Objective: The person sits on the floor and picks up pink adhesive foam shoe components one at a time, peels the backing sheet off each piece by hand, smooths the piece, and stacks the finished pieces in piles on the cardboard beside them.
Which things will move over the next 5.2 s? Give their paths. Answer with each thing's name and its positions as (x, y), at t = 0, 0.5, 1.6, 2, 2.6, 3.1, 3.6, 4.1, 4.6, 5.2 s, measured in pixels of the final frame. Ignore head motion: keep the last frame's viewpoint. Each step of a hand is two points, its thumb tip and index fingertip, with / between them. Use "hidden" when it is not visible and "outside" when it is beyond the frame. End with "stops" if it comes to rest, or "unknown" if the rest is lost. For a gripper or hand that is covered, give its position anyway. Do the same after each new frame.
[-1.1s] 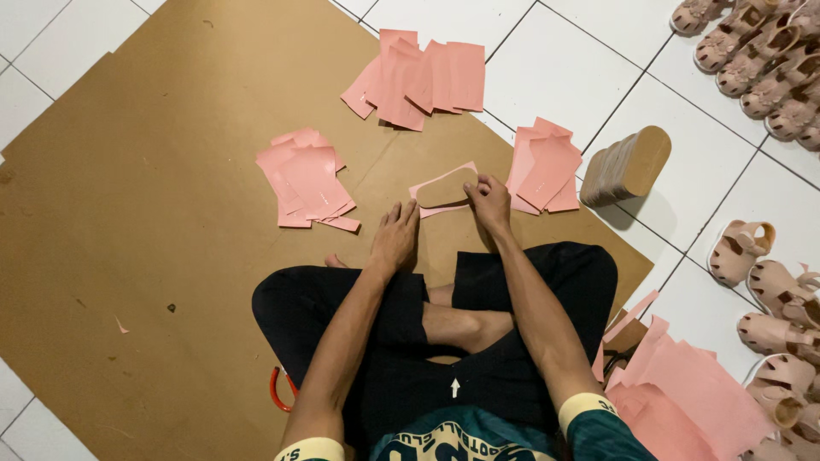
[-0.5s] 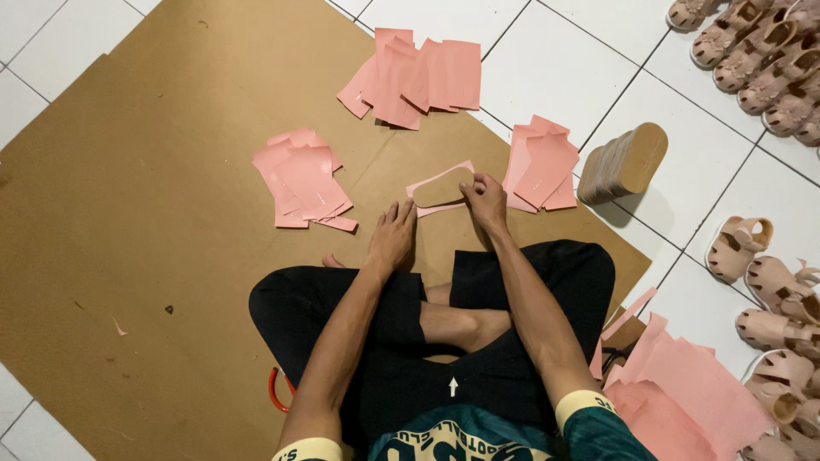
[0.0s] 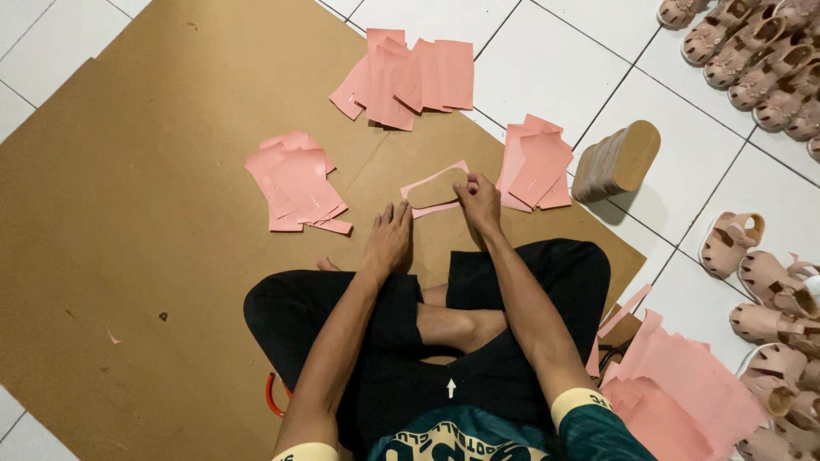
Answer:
pink foam sheet with brown insole: (436, 190) (436, 190) (440, 123) (430, 109) (444, 90) (477, 77) (527, 91) (473, 132) (479, 154) (484, 56)
left hand: (406, 227)/(408, 202) (409, 229)/(410, 201) (420, 175)/(427, 167) (403, 155)/(412, 142) (432, 190)/(423, 158) (433, 179)/(435, 161) (398, 133)/(416, 101) (435, 129)/(439, 108) (445, 134)/(447, 120) (432, 150)/(439, 137)
right hand: (453, 181)/(463, 176) (454, 184)/(468, 176) (461, 166)/(459, 156) (464, 159)/(458, 148) (456, 181)/(456, 161) (488, 167)/(472, 156) (554, 116)/(551, 99) (525, 134)/(527, 101) (521, 122)/(515, 104) (512, 105)/(513, 62)

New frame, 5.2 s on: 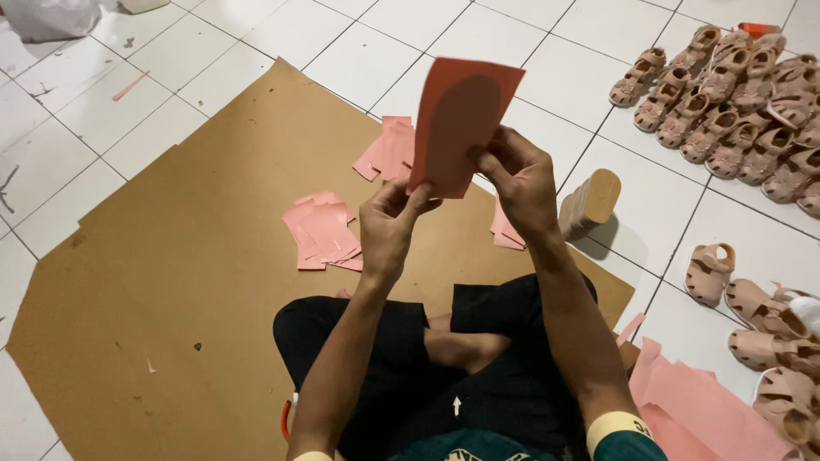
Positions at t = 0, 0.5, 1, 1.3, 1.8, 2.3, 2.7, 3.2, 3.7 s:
pink foam sheet with brown insole: (461, 124) (437, 98) (442, 105) (444, 122) (448, 218) (450, 229) (452, 238) (450, 241) (440, 234)
left hand: (427, 184)/(433, 178) (404, 169)/(419, 158) (409, 171)/(425, 164) (412, 176)/(427, 173) (418, 249)/(407, 238) (459, 281)/(455, 253) (466, 298)/(455, 270) (440, 245)/(446, 227) (441, 278)/(434, 249)
right hand: (480, 151)/(480, 126) (465, 168)/(460, 154) (465, 173)/(460, 163) (463, 181)/(458, 171) (460, 253)/(466, 244) (436, 265)/(451, 239) (425, 258)/(440, 224) (528, 226)/(506, 222) (415, 281)/(426, 247)

